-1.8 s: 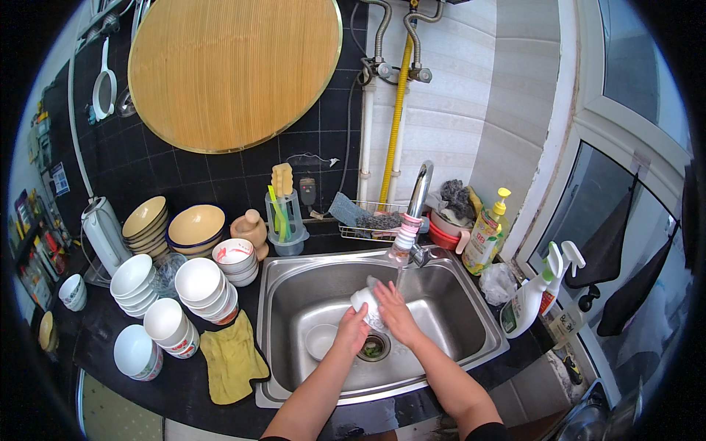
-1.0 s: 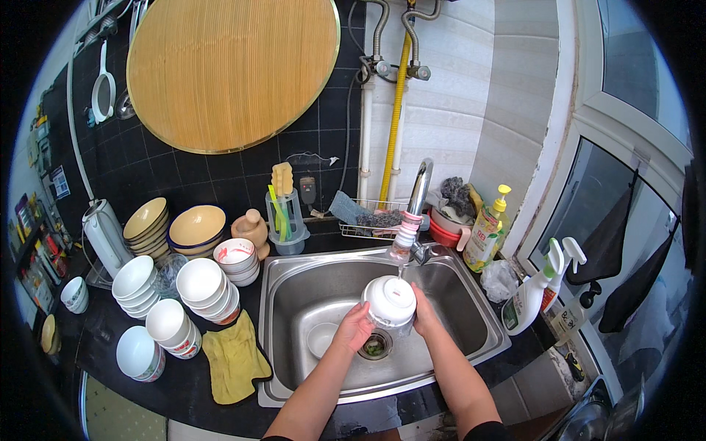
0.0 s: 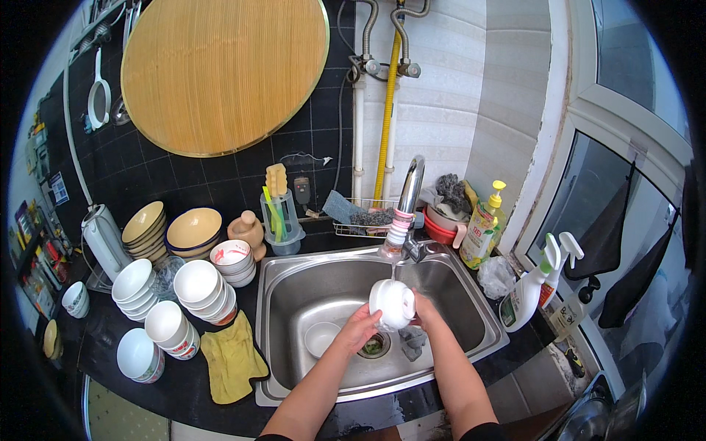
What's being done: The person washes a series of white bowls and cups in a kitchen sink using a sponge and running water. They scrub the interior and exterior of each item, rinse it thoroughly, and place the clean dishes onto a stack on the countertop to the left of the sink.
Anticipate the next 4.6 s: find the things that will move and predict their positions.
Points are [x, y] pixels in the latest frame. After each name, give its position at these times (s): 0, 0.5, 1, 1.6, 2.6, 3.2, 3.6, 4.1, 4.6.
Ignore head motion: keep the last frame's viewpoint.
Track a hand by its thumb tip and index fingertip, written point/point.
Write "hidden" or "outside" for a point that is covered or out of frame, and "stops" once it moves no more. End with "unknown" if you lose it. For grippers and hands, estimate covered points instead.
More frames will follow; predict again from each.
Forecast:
white patterned bowl: [392, 304] [394, 298] [383, 303] [381, 291] [371, 304] [376, 302] [369, 298] [380, 303] [376, 305]
left hand: [381, 311]/[387, 303] [376, 306]/[381, 301] [354, 302]/[369, 300] [361, 305]/[375, 304] [368, 309]/[354, 309] [369, 312]/[363, 303] [365, 311]/[348, 293] [368, 314]/[354, 295] [396, 350]/[391, 319]
right hand: [411, 293]/[402, 297] [418, 277]/[405, 280] [406, 282]/[395, 286] [403, 288]/[395, 281] [378, 330]/[370, 319] [384, 335]/[371, 310] [380, 322]/[384, 304] [395, 303]/[400, 295] [402, 302]/[401, 289]

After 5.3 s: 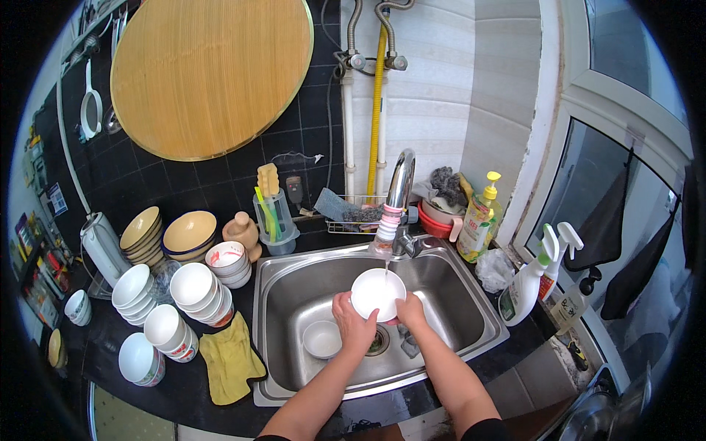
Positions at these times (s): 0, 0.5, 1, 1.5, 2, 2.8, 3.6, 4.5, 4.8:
white patterned bowl: [378, 295] [378, 301] [381, 312] [381, 308] [394, 284] [369, 291] [376, 299] [282, 315] [217, 308]
left hand: [377, 312]/[352, 294] [367, 311]/[352, 299] [369, 310]/[357, 303] [368, 313]/[358, 291] [381, 310]/[363, 283] [354, 304]/[351, 294] [374, 309]/[355, 284] [280, 329]/[260, 297] [186, 313]/[191, 305]
right hand: [395, 301]/[396, 294] [390, 303]/[397, 302] [395, 306]/[398, 303] [391, 312]/[392, 315] [402, 287]/[399, 287] [391, 290]/[391, 273] [384, 308]/[383, 306] [388, 309]/[387, 303] [390, 308]/[388, 302]

